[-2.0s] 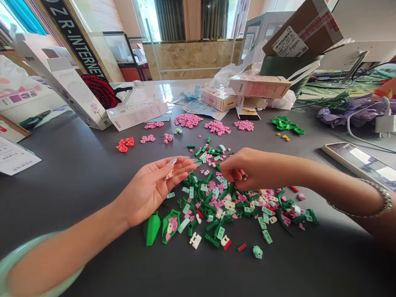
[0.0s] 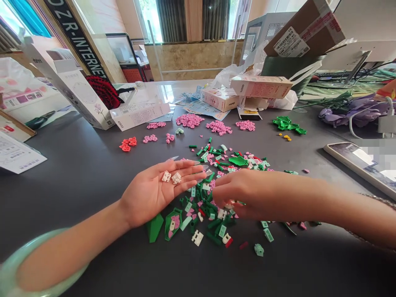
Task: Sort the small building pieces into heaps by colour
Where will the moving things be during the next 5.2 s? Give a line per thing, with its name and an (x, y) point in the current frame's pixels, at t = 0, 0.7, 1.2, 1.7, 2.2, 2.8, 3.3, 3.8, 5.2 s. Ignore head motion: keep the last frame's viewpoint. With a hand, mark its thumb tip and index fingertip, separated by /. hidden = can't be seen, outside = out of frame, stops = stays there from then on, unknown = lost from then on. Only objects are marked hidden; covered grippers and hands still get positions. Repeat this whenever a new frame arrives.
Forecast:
white notched plate: (197, 238) (197, 238) (197, 238) (197, 238) (198, 238) (183, 177) hidden hidden hidden
small white building piece: hidden (187, 168) (187, 174) (185, 176) (183, 170) hidden hidden hidden hidden
left hand: (180, 161)/(195, 162) (179, 159)/(197, 165) (176, 157)/(194, 164) (175, 157)/(191, 161) (171, 158)/(189, 159) (173, 159)/(191, 160) (175, 160)/(191, 160) (171, 159)/(190, 160) (174, 165)/(191, 166)
right hand: (237, 204)/(233, 214) (186, 174)/(182, 173) (191, 176)/(186, 180) (190, 175)/(183, 174) (201, 248)/(207, 236) (191, 183)/(186, 181) (188, 173)/(187, 170) (227, 205)/(235, 219) (241, 168)/(245, 175)

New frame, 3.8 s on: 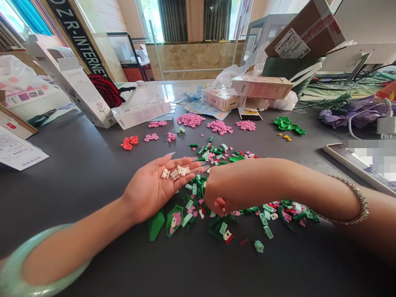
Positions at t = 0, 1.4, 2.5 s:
bunch of white building pieces: (176, 172) (176, 179) (169, 177)
left hand: (172, 158)/(191, 159) (176, 163)/(192, 165) (179, 165)/(190, 170)
right hand: (227, 203)/(236, 216) (242, 166)/(245, 174) (269, 195)/(271, 199)

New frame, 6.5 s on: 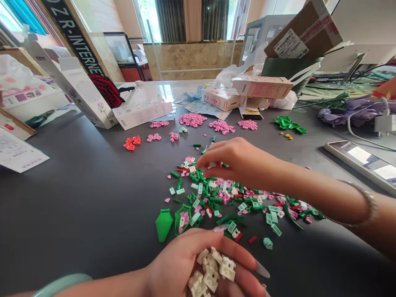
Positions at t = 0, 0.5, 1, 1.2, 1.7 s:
bunch of white building pieces: (210, 271) (208, 280) (209, 280) (209, 286) (213, 291)
small white building piece: (193, 169) (192, 171) (203, 208) hidden hidden
left hand: (227, 231)/(251, 272) (223, 236)/(249, 287) (212, 220)/(246, 281) (222, 226)/(229, 265) (243, 252)/outside
right hand: (203, 174)/(199, 175) (192, 173)/(193, 175) (207, 207)/(216, 218) (224, 285)/outside (225, 264)/(253, 283)

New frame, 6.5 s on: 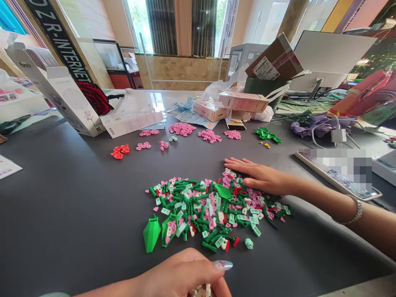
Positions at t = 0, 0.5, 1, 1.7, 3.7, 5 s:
right hand: (241, 183)/(223, 165) (254, 184)/(231, 168) (273, 155)/(249, 165) (284, 163)/(268, 179) (284, 170)/(274, 184) (196, 154)/(200, 146)

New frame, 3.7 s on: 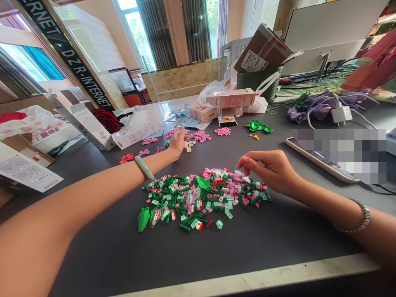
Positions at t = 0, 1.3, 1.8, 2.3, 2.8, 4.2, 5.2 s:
left hand: (186, 129)/(187, 131) (179, 146)/(180, 137) (183, 148)/(182, 144) (182, 147)/(181, 142) (176, 140)/(177, 134) (187, 156)/(187, 167) (185, 157)/(191, 163)
right hand: (241, 158)/(240, 173) (188, 154)/(191, 147) (184, 152)/(186, 144) (182, 151)/(184, 143) (196, 153)/(192, 150) (213, 170)/(209, 177) (195, 162)/(189, 166)

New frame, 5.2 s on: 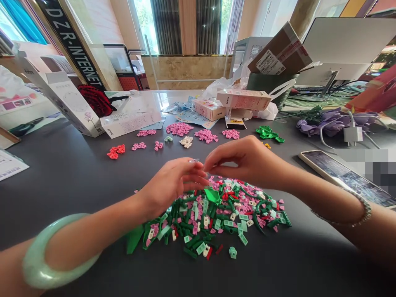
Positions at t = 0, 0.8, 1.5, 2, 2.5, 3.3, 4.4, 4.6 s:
tiny white piece: hidden hidden hidden hidden hidden hidden (212, 174) (199, 192)
left hand: (197, 162)/(204, 171) (184, 161)/(200, 164) (185, 162)/(199, 164) (186, 164)/(199, 165) (187, 166)/(199, 165) (187, 166)/(199, 165) (188, 167)/(202, 169) (197, 175)/(211, 176)
right hand: (211, 170)/(204, 175) (230, 181)/(227, 186) (236, 179)/(229, 188) (236, 183)/(241, 194) (232, 187)/(240, 194) (231, 186)/(231, 193) (214, 171)/(215, 176) (206, 190)/(204, 195)

